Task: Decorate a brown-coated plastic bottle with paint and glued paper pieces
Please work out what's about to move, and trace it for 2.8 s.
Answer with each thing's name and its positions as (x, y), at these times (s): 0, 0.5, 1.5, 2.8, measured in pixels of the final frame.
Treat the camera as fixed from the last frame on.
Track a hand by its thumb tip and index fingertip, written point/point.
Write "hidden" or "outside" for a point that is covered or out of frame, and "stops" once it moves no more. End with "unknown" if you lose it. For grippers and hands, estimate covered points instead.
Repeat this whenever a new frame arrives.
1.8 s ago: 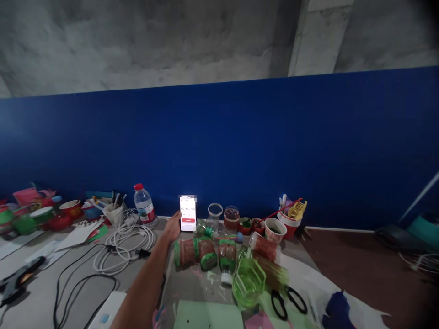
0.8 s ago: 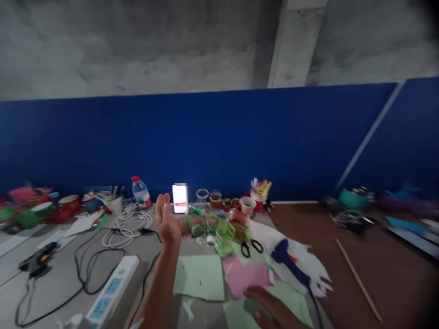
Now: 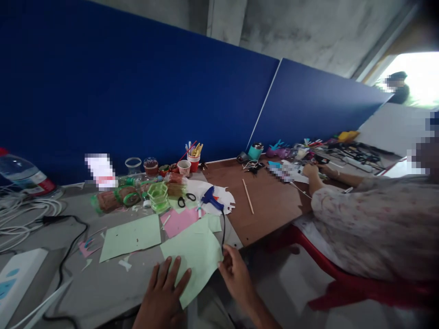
translucent green plastic container: (159, 197) (159, 197) (159, 197) (141, 220)
left hand: (173, 298)/(190, 270) (154, 291)/(178, 271) (149, 285)/(169, 266) (149, 230)/(133, 212)
right hand: (222, 261)/(221, 248) (221, 212)/(222, 205) (203, 204)/(204, 198) (135, 227)/(144, 195)

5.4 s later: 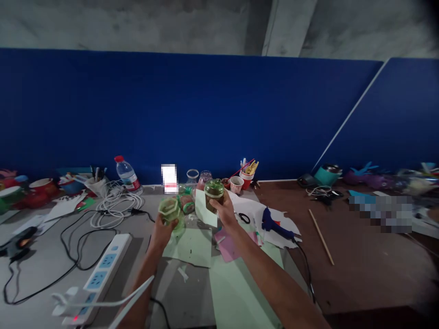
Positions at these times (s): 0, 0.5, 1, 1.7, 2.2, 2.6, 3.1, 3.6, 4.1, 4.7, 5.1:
brown-coated green bottle section: (214, 196) (215, 193) (220, 196) (226, 213) (223, 213) (237, 199) (218, 198) (211, 202) stops
brown-coated clear bottle section: hidden hidden hidden (204, 214) (198, 214) (198, 235) (198, 266) (196, 274) (196, 274) (211, 254) (208, 238)
right hand: (210, 199)/(215, 185) (214, 193)/(218, 183) (220, 198)/(229, 181) (233, 207)/(223, 199) (225, 218)/(232, 192) (241, 197)/(243, 191) (215, 200)/(221, 189) (209, 203)/(215, 191) (214, 209)/(225, 192) (228, 281)/(215, 245) (220, 257)/(216, 233)

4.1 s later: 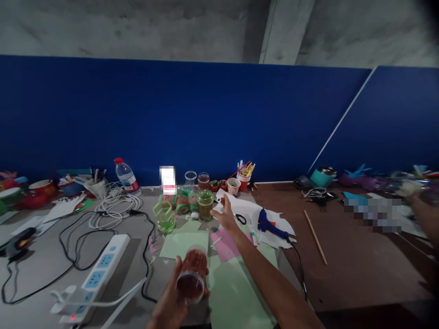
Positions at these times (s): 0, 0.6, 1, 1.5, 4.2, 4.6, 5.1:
brown-coated clear bottle section: (193, 274) (209, 257) (207, 240) (209, 221) (211, 214) (216, 219) (216, 220)
left hand: (185, 256)/(200, 259) (186, 256)/(211, 266) (215, 256)/(208, 236) (214, 229)/(207, 215) (218, 221)/(210, 209) (221, 227)/(213, 217) (221, 230)/(214, 218)
right hand: (211, 211)/(222, 194) (222, 279)/(211, 245) (215, 256)/(212, 234) (229, 227)/(229, 217) (275, 243)/(267, 246) (232, 220)/(230, 216) (232, 218)/(228, 216)

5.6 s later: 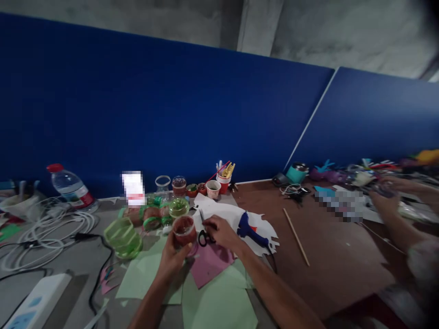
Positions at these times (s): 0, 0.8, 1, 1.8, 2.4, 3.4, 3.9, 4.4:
brown-coated clear bottle section: (189, 234) (182, 232) (182, 231) (195, 240) (188, 236) stops
black-handled scissors: (204, 231) (205, 230) (210, 230) (210, 221) (207, 230) (203, 235) stops
red paintbrush: (222, 169) (222, 169) (222, 169) (222, 169) (222, 169) (223, 168) (207, 176) (210, 171)
right hand: (209, 228)/(203, 225) (207, 238)/(209, 231) (213, 235)/(213, 230) (212, 230)/(209, 221) (208, 232)/(205, 233) (222, 167)/(220, 166) (203, 176)/(205, 178) (204, 175)/(203, 174)

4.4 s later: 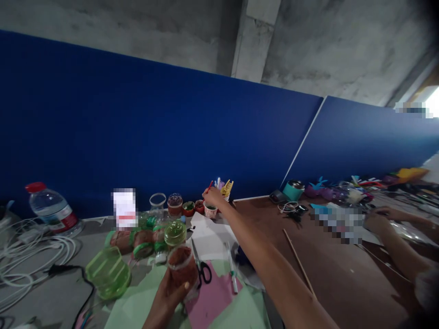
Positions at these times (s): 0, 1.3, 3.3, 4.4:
red paintbrush: (207, 189) (233, 186) (224, 192) hidden
right hand: (201, 194)/(201, 193) (226, 185)/(222, 191) (219, 193)/(218, 198) unknown

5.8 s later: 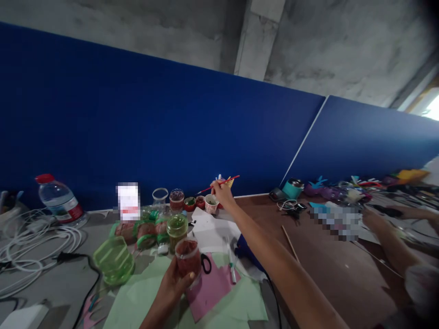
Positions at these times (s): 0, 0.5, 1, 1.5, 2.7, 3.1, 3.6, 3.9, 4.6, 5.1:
red paintbrush: (221, 184) (196, 188) (196, 188) (201, 185) (199, 188) (200, 190) (227, 190) (233, 215) (222, 237) (226, 237)
right hand: (215, 181)/(211, 189) (193, 188)/(193, 191) (192, 188)/(192, 192) (195, 187)/(194, 192) (195, 189)/(194, 193) (196, 191)/(194, 195) (221, 185)/(218, 193) (244, 209)/(238, 213) (234, 228)/(233, 234) (234, 231)/(232, 236)

